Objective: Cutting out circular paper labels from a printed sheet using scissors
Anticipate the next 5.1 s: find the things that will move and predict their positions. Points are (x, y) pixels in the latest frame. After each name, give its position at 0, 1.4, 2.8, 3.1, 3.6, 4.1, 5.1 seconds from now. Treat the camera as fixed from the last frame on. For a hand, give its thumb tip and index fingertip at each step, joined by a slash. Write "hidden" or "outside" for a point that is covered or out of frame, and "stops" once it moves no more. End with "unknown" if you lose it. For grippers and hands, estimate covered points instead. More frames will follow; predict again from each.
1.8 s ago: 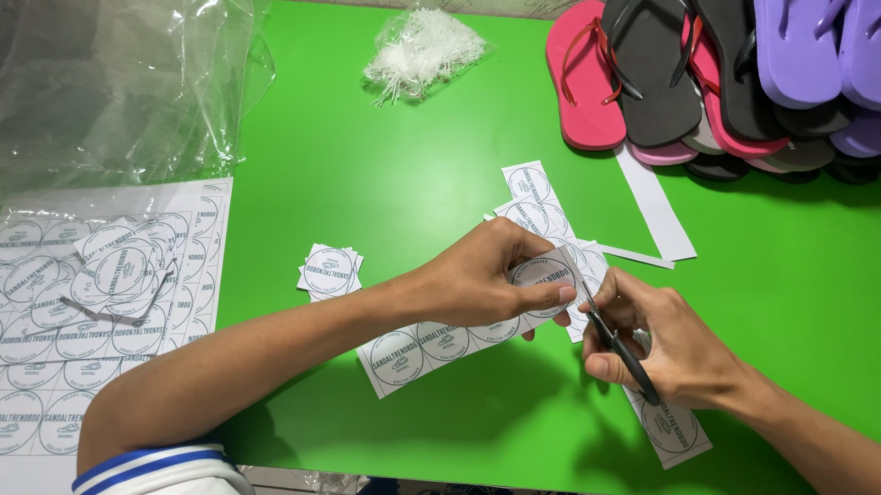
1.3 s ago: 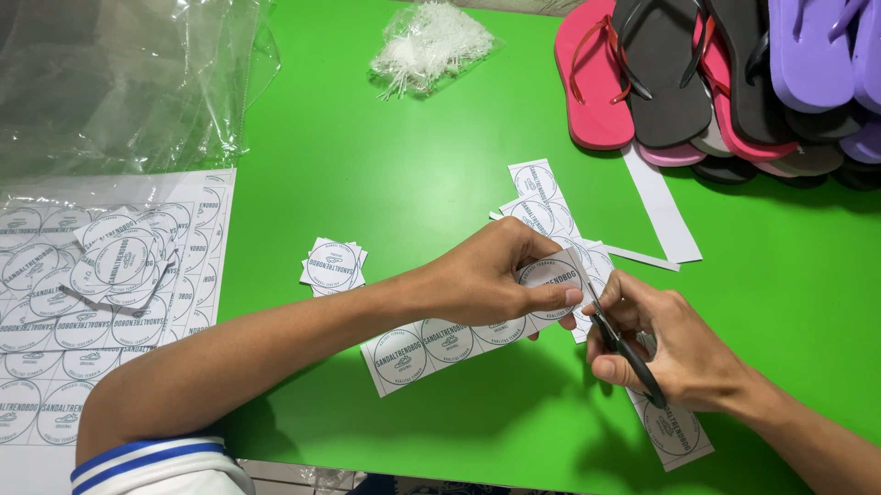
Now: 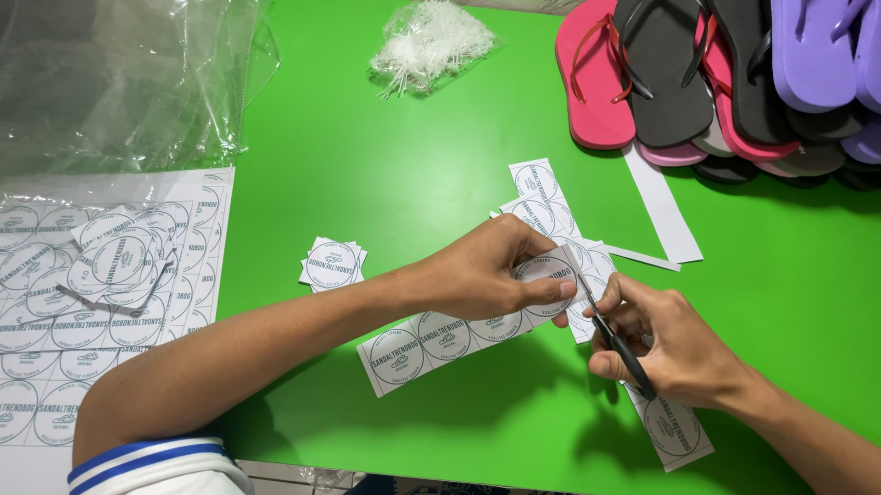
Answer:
strip of printed circular labels: (469, 325) (469, 326) (471, 331) (472, 334) (473, 339) (474, 342) (472, 347)
left hand: (582, 292)/(566, 317) (579, 295)/(562, 320) (580, 294)/(563, 328) (580, 296)/(555, 327) (581, 299)/(549, 328) (581, 299)/(558, 331) (580, 307)/(556, 334)
right hand: (584, 372)/(599, 331) (584, 369)/(606, 330) (596, 370)/(603, 326) (581, 365)/(604, 330) (591, 368)/(604, 329) (583, 359)/(602, 328) (580, 353)/(601, 325)

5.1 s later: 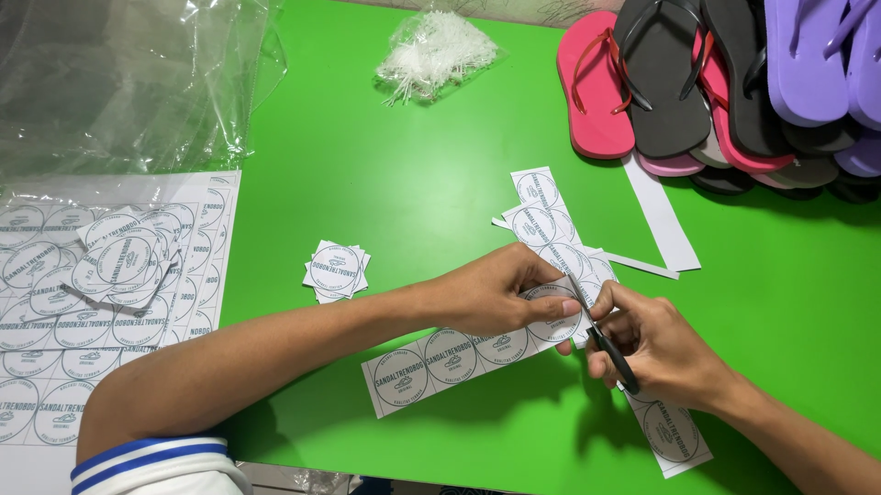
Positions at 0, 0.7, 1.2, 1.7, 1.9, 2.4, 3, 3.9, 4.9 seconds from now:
black-handled scissors: (597, 331) (614, 318) (592, 362) (663, 289) (618, 318) (696, 273) (659, 294) (613, 318) (612, 321)
strip of printed circular labels: (475, 349) (493, 345) (530, 276) (502, 221) (541, 239) (556, 202) (500, 344) (483, 302) (484, 312)
left hand: (581, 311)/(557, 338) (586, 279)/(549, 309) (527, 173)/(547, 183) (499, 136)/(517, 141) (520, 157)/(547, 167) (443, 141)/(457, 120) (582, 310)/(570, 303) (581, 258)/(540, 274) (570, 266)/(570, 272)
right hand: (580, 358)/(601, 330) (590, 347)/(615, 312) (552, 391)/(575, 347) (611, 304)/(646, 269) (568, 346)/(596, 294) (637, 281)/(679, 249) (604, 313)/(641, 275) (589, 346)/(614, 318) (585, 354)/(600, 317)

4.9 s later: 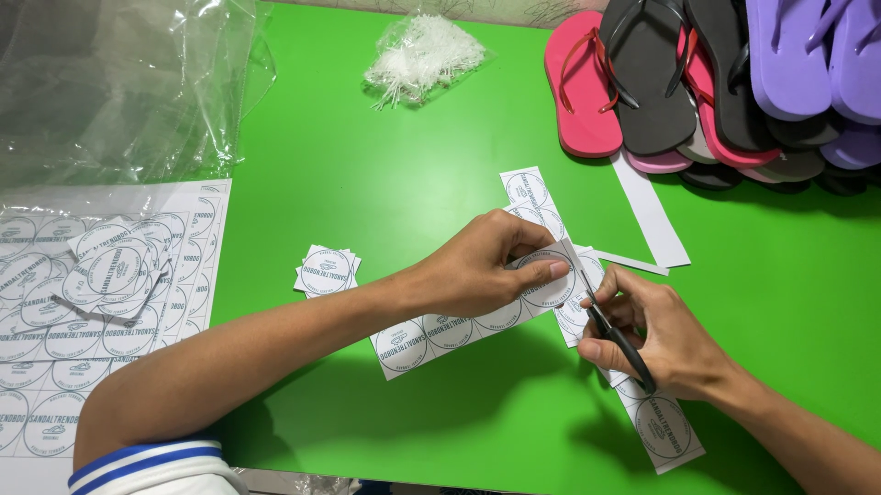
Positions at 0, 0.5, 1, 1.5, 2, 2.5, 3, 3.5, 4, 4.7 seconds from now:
strip of printed circular labels: (474, 313) (470, 317) (466, 316) (466, 315) (465, 324) (465, 323) (467, 328) (468, 328) (470, 335) (471, 339)
left hand: (557, 266)/(558, 272) (554, 270)/(554, 279) (552, 270)/(551, 279) (553, 270)/(553, 278) (554, 280)/(553, 286) (551, 279)/(553, 285) (557, 284)/(557, 289) (556, 285)/(557, 290) (554, 292)/(557, 298) (554, 294)/(557, 300)

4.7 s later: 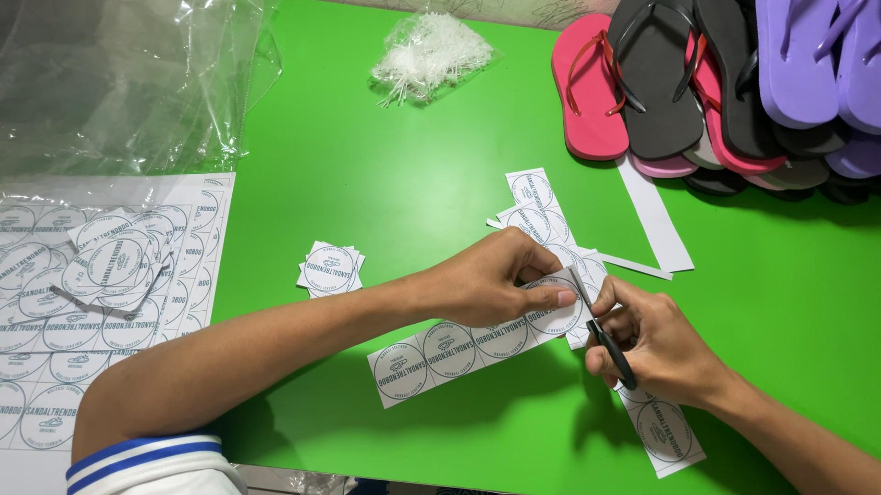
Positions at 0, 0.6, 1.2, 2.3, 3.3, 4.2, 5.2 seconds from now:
black-handled scissors: (597, 326) (598, 327) (643, 296) (597, 351) (596, 353) (591, 350) (587, 345)
strip of printed circular labels: (475, 340) (475, 341) (497, 345) (522, 301) (524, 311) (521, 306) (517, 309)
left hand: (560, 296)/(562, 302) (562, 298)/(566, 304) (589, 299)/(574, 308) (556, 299)/(548, 313) (557, 305)/(545, 321) (557, 300)/(547, 317) (556, 305)/(542, 323)
right hand: (577, 371)/(590, 327) (574, 371)/(590, 327) (594, 312)/(630, 283) (572, 377)/(587, 343) (571, 381)/(573, 343) (566, 381)/(581, 346) (562, 381)/(578, 346)

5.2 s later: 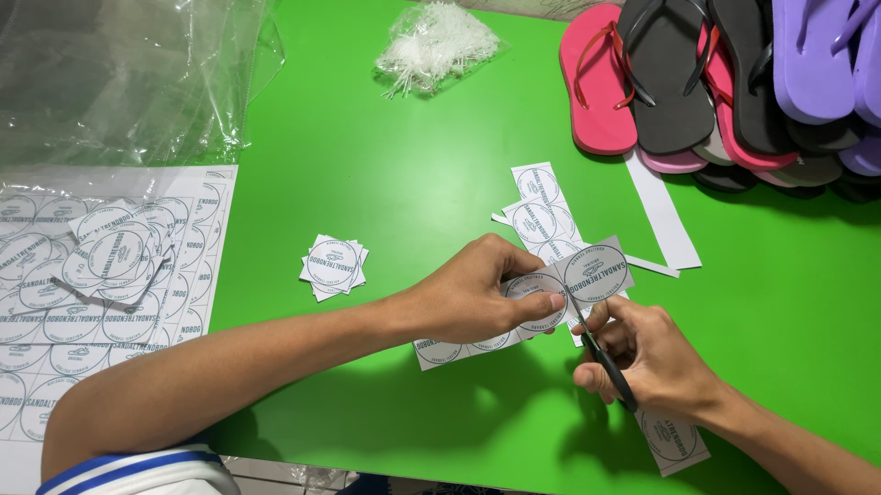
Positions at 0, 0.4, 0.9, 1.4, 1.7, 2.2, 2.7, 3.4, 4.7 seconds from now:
strip of printed circular labels: (523, 305) (523, 302) (520, 311) (519, 312) (519, 318) (519, 315) (520, 319) (499, 334) (493, 342)

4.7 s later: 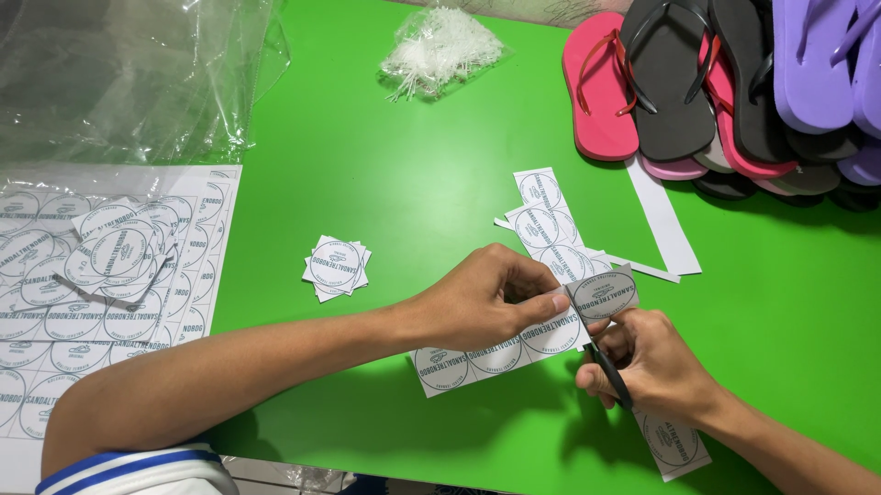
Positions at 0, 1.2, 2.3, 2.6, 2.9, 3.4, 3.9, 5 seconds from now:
black-handled scissors: (595, 348) (690, 296) (604, 348) (603, 349) (603, 349) (604, 349) (600, 347) (597, 344)
strip of printed circular labels: (496, 344) (546, 297) stops
single square-cut paper label: (604, 296) (591, 320) hidden hidden hidden hidden hidden hidden
left hand: (569, 300)/(554, 327) (562, 298)/(551, 304) (563, 295)/(544, 305) (565, 295)/(547, 313) (565, 293)/(556, 309) (566, 295)/(542, 314) stops
right hand: (573, 376)/(591, 343) (636, 299)/(677, 276) (575, 371)/(587, 337) (576, 373)/(584, 338) (577, 374)/(586, 339) (579, 376)/(585, 341) (577, 376)/(592, 342) (573, 376)/(598, 343)

